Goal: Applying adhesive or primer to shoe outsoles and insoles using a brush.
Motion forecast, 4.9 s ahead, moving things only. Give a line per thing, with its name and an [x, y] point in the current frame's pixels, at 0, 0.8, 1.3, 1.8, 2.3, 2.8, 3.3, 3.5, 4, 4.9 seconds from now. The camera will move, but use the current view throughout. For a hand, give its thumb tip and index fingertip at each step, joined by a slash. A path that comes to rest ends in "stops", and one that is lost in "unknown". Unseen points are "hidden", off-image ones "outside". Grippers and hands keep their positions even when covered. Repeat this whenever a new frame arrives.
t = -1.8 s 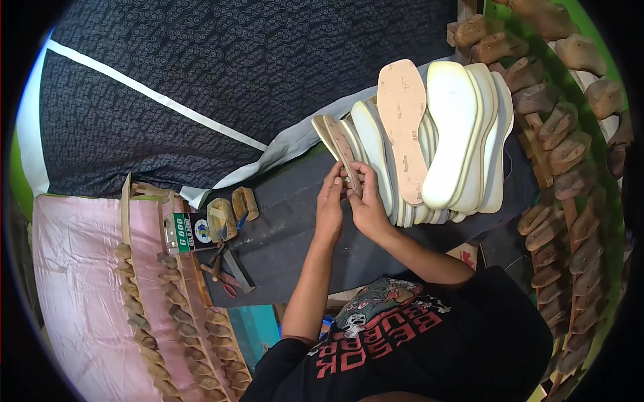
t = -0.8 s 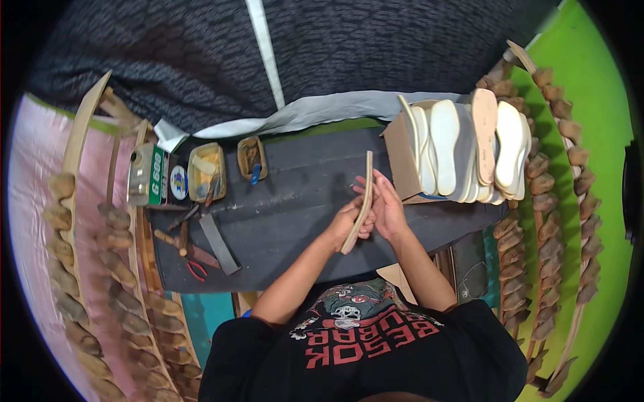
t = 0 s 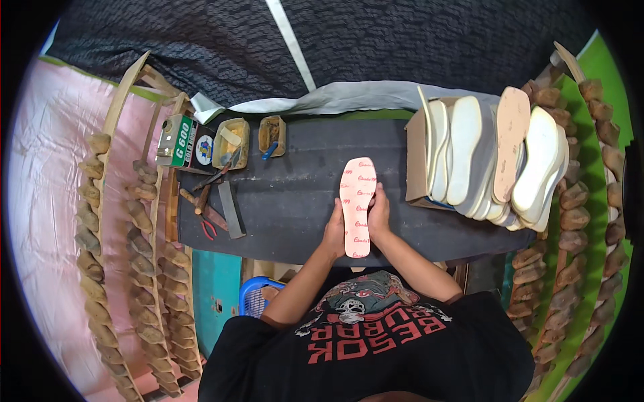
pink insole with red lettering: [357, 205] [270, 210] [276, 200] [282, 199] [281, 205] [289, 201] [301, 202] [306, 206] [327, 206] [342, 203]
blue-handled glue brush: [270, 150] [267, 152] [282, 140] [285, 148] [285, 148] [305, 130] [276, 181] [292, 153] [339, 152] [343, 154]
left hand: [336, 199]/[365, 196] [254, 211]/[273, 203] [260, 198]/[281, 193] [265, 195]/[288, 193] [264, 200]/[287, 199] [273, 193]/[298, 198] [285, 193]/[309, 201] [289, 195]/[315, 202] [309, 193]/[338, 204] [321, 193]/[353, 202]
right hand: [383, 184]/[358, 184] [276, 160]/[277, 142] [302, 138]/[301, 136] [305, 147]/[303, 146] [305, 147]/[303, 147] [331, 115]/[333, 119] [297, 186]/[303, 174] [314, 160]/[319, 150] [354, 162]/[363, 149] [353, 163]/[360, 152]

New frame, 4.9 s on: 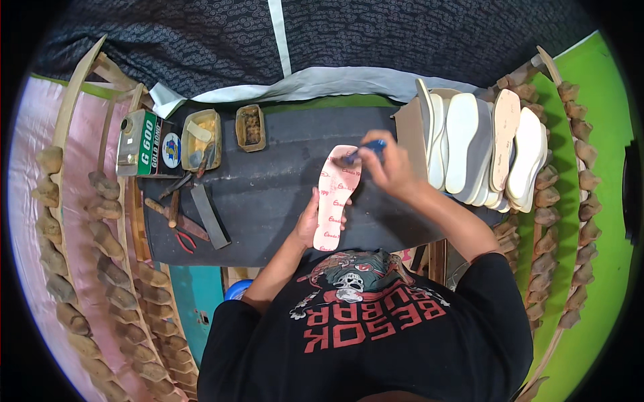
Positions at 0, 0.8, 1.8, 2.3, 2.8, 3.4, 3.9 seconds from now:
blue-handled glue brush: [362, 153] [351, 193] [359, 185] [360, 180] [363, 178] [348, 194] [365, 190]
right hand: [359, 158]/[365, 146] [351, 198]/[358, 183] [356, 193]/[363, 179] [356, 187]/[364, 173] [360, 183]/[369, 169] [344, 202]/[351, 188] [362, 196]/[370, 184]

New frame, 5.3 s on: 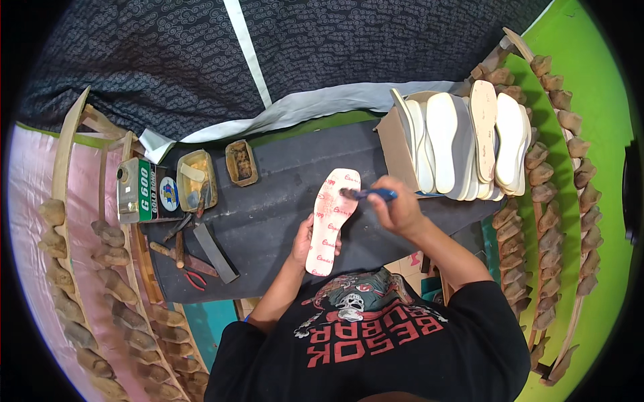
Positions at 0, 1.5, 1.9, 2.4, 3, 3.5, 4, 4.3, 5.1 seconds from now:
pink insole with red lettering: [330, 220] [356, 236] [336, 227] [283, 244] [266, 246] [272, 226] [292, 211] [318, 208] [342, 218]
blue-handled glue brush: [368, 194] [387, 244] [367, 267] [254, 149] [246, 145] [261, 143] [300, 223] [325, 251] [349, 197]
left hand: [309, 215]/[335, 219] [334, 234]/[358, 228] [312, 222]/[336, 219] [262, 242]/[285, 238] [247, 244]/[272, 242] [252, 224]/[276, 222] [271, 205]/[295, 201] [297, 200]/[325, 198] [320, 211]/[346, 210]
right hand: [367, 203]/[374, 189] [385, 257]/[388, 241] [364, 274]/[366, 261] [253, 150]/[257, 141] [243, 141]/[249, 137] [259, 142]/[263, 141] [299, 226]/[300, 211] [323, 255]/[323, 240] [346, 209]/[348, 192]

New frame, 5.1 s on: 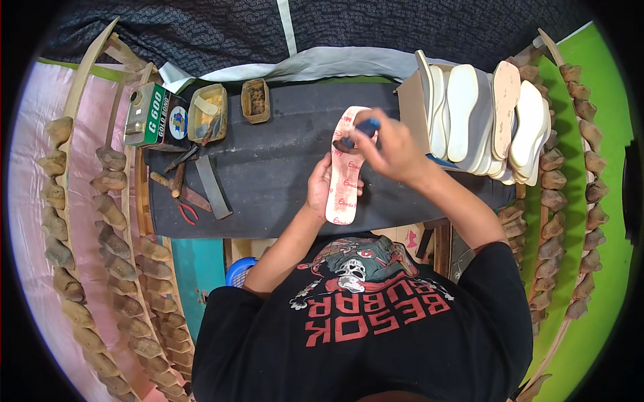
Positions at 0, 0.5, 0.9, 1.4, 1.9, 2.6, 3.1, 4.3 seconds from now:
pink insole with red lettering: [347, 166] [333, 159] [323, 147] [329, 144] [331, 143] [324, 137] [321, 136] [328, 140]
blue-handled glue brush: [357, 135] [327, 126] [301, 138] [301, 168] [315, 191] [325, 184] [334, 177] [341, 183]
left hand: [326, 154]/[353, 159] [313, 147]/[341, 150] [303, 139]/[327, 139] [313, 136]/[337, 141] [309, 134]/[337, 141] [299, 125]/[333, 135] [297, 125]/[329, 130] [303, 134]/[338, 138]
right hand: [351, 145]/[356, 129] [327, 140]/[332, 126] [309, 150]/[313, 136] [306, 188]/[308, 171] [324, 205]/[325, 187] [334, 192]/[337, 177] [339, 188]/[344, 176] [342, 186]/[347, 172]

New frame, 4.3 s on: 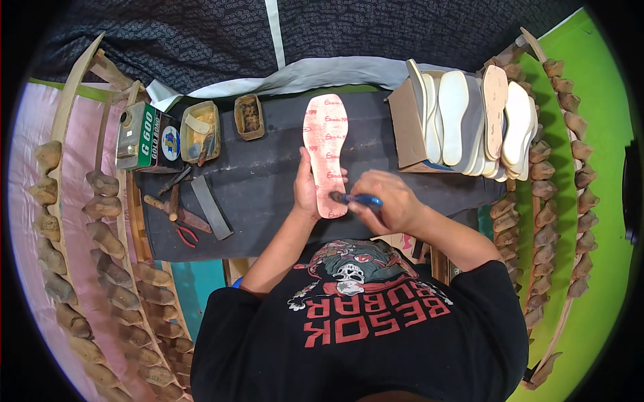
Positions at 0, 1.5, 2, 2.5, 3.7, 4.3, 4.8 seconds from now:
pink insole with red lettering: [327, 154] [246, 205] [264, 202] [332, 200] [277, 344] [274, 319] [265, 291]
blue-handled glue brush: [356, 199] [253, 134] [249, 130] stops
left hand: [302, 149]/[337, 151] [237, 201]/[262, 194] [253, 195]/[278, 190] [312, 208]/[318, 194] [278, 340]/[270, 329] [275, 311]/[276, 306] [276, 287]/[273, 285]
right hand: [351, 200]/[356, 187] [259, 136]/[253, 127] [305, 143]/[304, 132] [349, 211]/[336, 189] [302, 325]/[279, 321] [290, 318]/[279, 311] [283, 287]/[275, 279]

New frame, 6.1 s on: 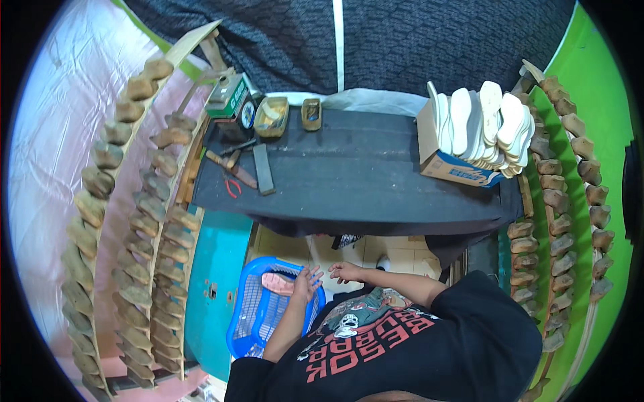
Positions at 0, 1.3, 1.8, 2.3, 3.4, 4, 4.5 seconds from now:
tan insole with small dark marks: [434, 106] [430, 110] [430, 106] [440, 87] [414, 136] [355, 167] [317, 171]
left hand: [307, 270]/[308, 265] [427, 121]/[417, 109] [429, 123]/[424, 109] [433, 101]/[432, 93] [392, 141]/[405, 146] [337, 169]/[360, 174] [304, 172]/[325, 172]
right hand: [332, 277]/[328, 272] [422, 134]/[432, 123] [425, 134]/[433, 120] [425, 121]/[443, 103] [436, 126]/[433, 115] [368, 135]/[363, 138] [317, 134]/[312, 120]

